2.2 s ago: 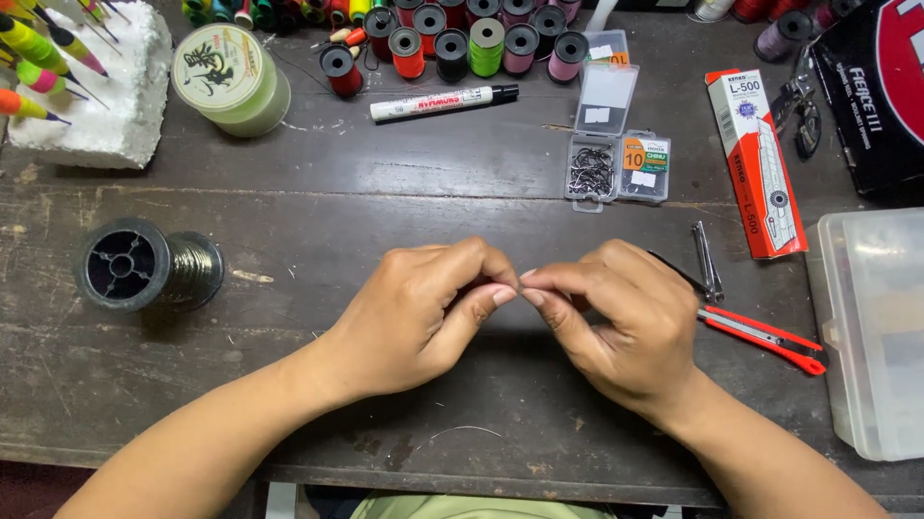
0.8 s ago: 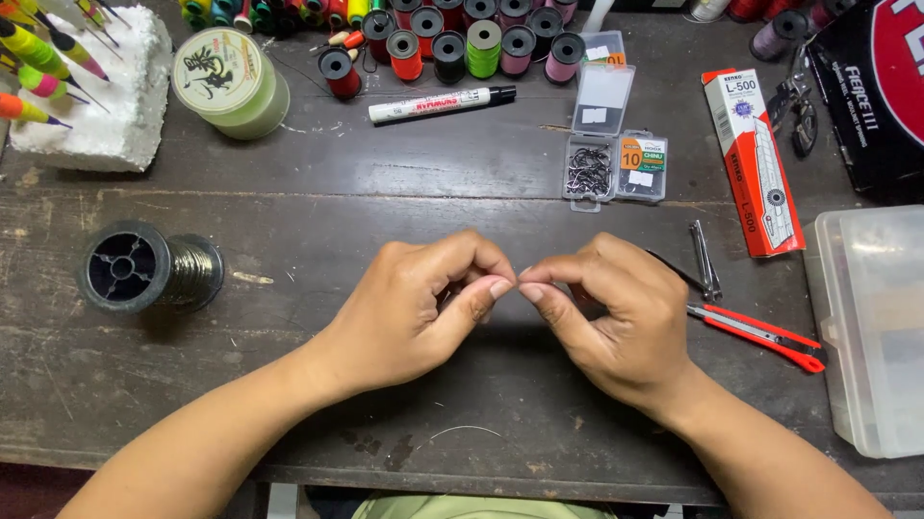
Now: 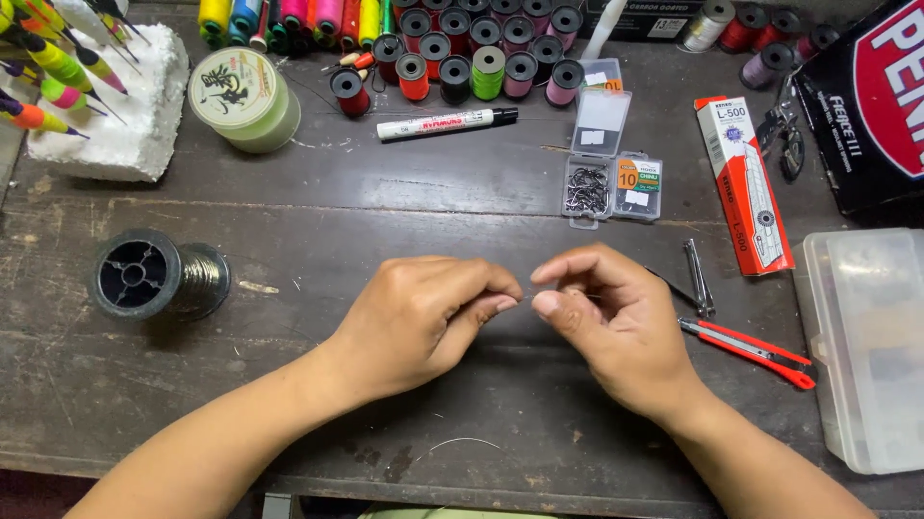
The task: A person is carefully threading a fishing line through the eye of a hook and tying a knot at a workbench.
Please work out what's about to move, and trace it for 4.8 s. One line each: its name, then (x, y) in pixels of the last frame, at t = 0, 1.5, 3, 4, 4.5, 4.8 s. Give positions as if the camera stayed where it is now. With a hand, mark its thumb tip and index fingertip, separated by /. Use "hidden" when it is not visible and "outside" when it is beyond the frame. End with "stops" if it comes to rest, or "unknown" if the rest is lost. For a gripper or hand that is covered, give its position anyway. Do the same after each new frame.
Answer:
thin clear fishing line: (525, 298) (526, 292) (520, 303) (517, 299) (521, 278) (521, 287)
right hand: (539, 300)/(538, 284) (538, 287)/(534, 306) (530, 303)/(526, 312) (526, 302)/(525, 312) (533, 281)/(535, 300) (534, 290)/(530, 277)

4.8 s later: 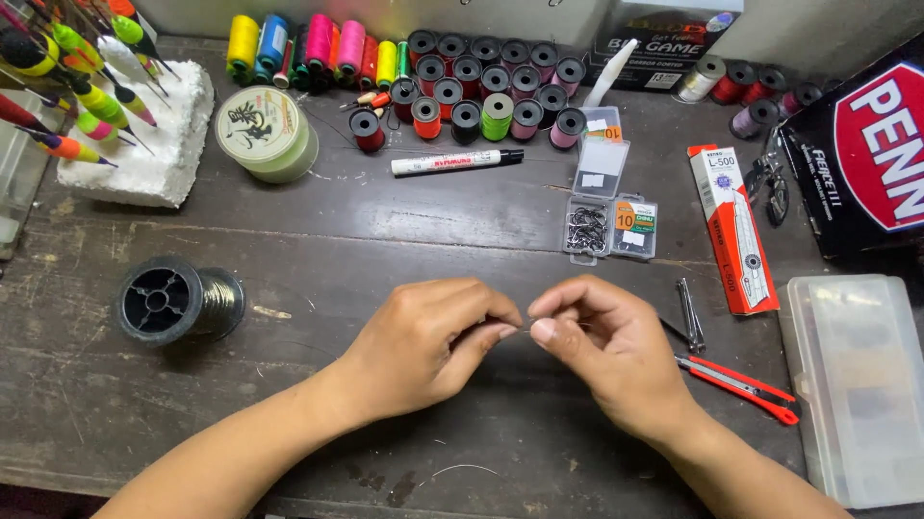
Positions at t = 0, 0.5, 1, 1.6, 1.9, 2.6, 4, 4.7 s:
right hand: (537, 328)/(533, 314) (528, 326)/(528, 321) (537, 316)/(537, 329) (529, 321)/(528, 305) (523, 325)/(524, 303) (525, 326)/(523, 327) (533, 326)/(534, 342) (535, 322)/(532, 336)

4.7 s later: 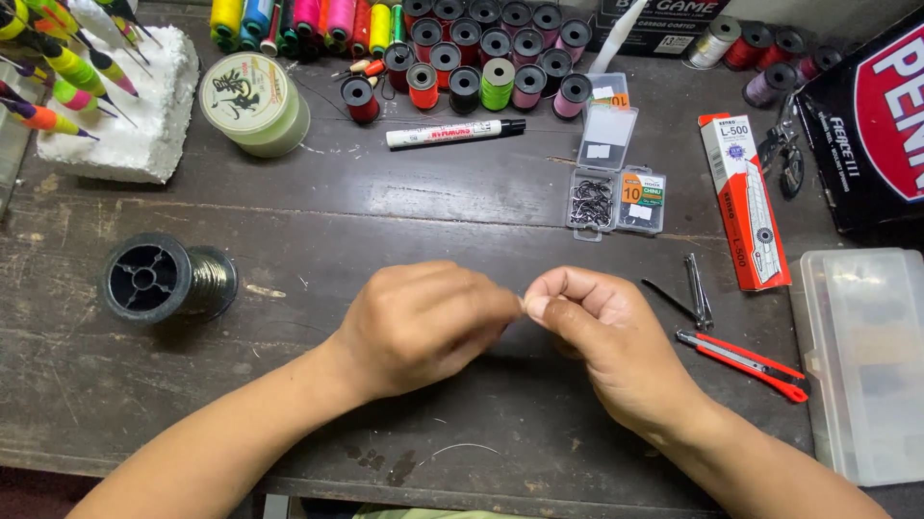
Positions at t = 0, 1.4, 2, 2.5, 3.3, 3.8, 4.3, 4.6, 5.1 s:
thin clear fishing line: (523, 304) (520, 311) (520, 303) (527, 312) (531, 315) (528, 348) (529, 369) (527, 374) (526, 380)
small dark metal hook: hidden hidden (488, 327) (480, 338) (491, 345) (497, 350) hidden hidden hidden
left hand: (509, 306)/(511, 304) (514, 306)/(512, 311) (508, 307)/(503, 314) (511, 313)/(508, 317) (513, 318)/(509, 322) (521, 336)/(516, 335) (526, 351)/(524, 354) (523, 356)/(522, 359) (529, 365)/(529, 365)
right hand: (535, 303)/(532, 317) (522, 326)/(511, 331) (651, 232)/(636, 245) (552, 314)/(548, 295) (593, 300)/(592, 295) (547, 343)/(577, 329) (538, 360)/(598, 327) (535, 366)/(598, 328) (531, 375)/(592, 331)

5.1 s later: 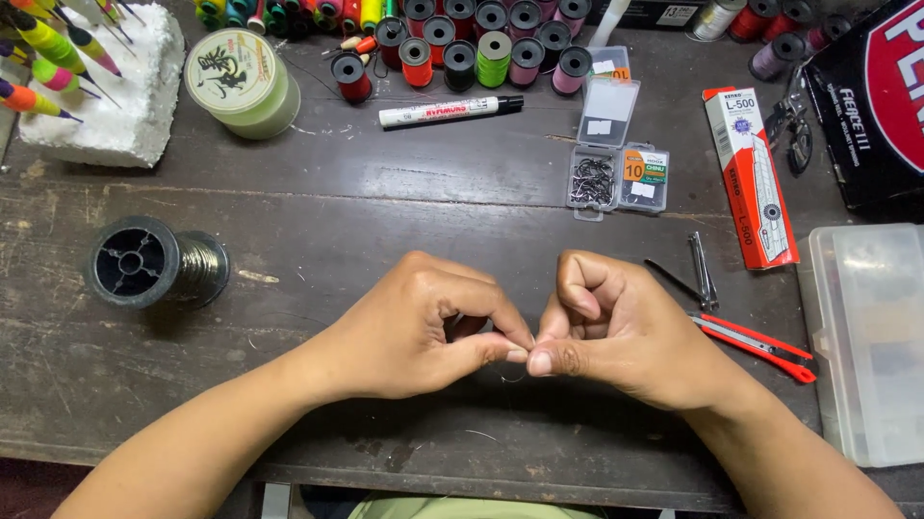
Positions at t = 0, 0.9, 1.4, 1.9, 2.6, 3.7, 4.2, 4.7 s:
thin clear fishing line: (524, 368) (528, 364) (528, 347) (525, 323) (533, 309) (528, 314) stops
left hand: (527, 351)/(527, 352) (531, 349)/(528, 351) (522, 336)/(518, 336) (517, 324)/(511, 324) (517, 311)/(517, 311) (518, 317)/(517, 316) (518, 320)/(513, 317) (521, 325)/(518, 320)
right hand: (530, 362)/(592, 317) (530, 352)/(592, 307) (545, 343)/(544, 308) (541, 326)/(535, 313) (565, 311)/(555, 301) (545, 312)/(542, 314) (539, 312)/(540, 321) (538, 315)/(538, 323)

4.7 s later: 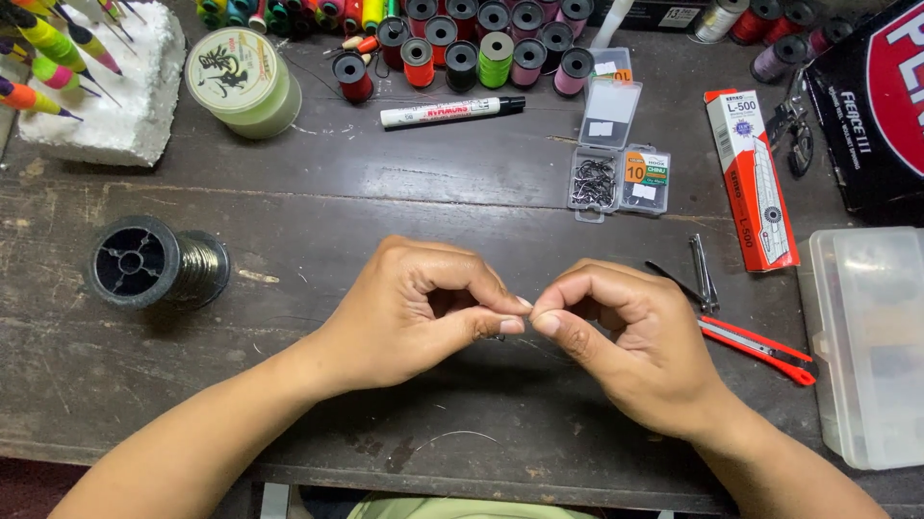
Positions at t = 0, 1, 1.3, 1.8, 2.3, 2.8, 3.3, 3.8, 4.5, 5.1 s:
thin clear fishing line: (530, 319) (534, 344) (535, 351) (534, 348) (532, 327) (519, 354) (541, 313) (532, 314) stops
left hand: (521, 326)/(518, 321) (523, 326)/(520, 324) (522, 326)/(519, 323) (522, 326)/(519, 325) (524, 329)/(518, 327) (511, 346)/(518, 353) (525, 331)/(520, 326) (522, 324)/(521, 322) (519, 322)/(516, 326) (515, 314)/(513, 321)
right hand: (538, 316)/(538, 324) (534, 319)/(534, 333) (531, 328)/(534, 344) (531, 326)/(529, 333) (532, 344)/(545, 318) (522, 359)/(509, 364) (673, 268)/(676, 266) (554, 300)/(548, 304) (547, 306)/(547, 304) (552, 302)/(561, 287)

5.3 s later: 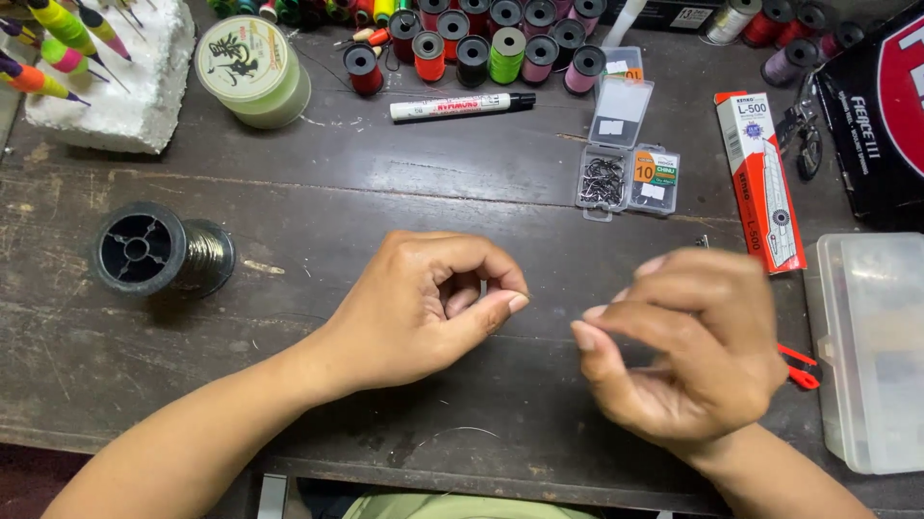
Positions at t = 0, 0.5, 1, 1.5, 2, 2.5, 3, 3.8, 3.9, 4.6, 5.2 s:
thin clear fishing line: (534, 301) (539, 307) (538, 312) (536, 307) (535, 288) (544, 289) (562, 261) (630, 220) (631, 221) hidden hidden
left hand: (518, 299)/(515, 304) (526, 304)/(526, 307) (526, 305)/(529, 309) (525, 301)/(527, 305) (520, 287)/(518, 291) (516, 280)/(514, 285) (514, 263)/(511, 269) (399, 211)/(447, 225) (399, 215)/(445, 232) (390, 203)/(412, 206) (529, 296)/(540, 310)
right hand: (578, 321)/(592, 313) (543, 310)/(547, 317) (540, 314)/(547, 326) (541, 312)/(547, 319) (558, 299)/(555, 286) (571, 298)/(572, 291) (614, 263)/(614, 266) (653, 218)/(646, 221) (652, 212)/(645, 216) (615, 228)/(616, 235) (602, 232)/(603, 237)

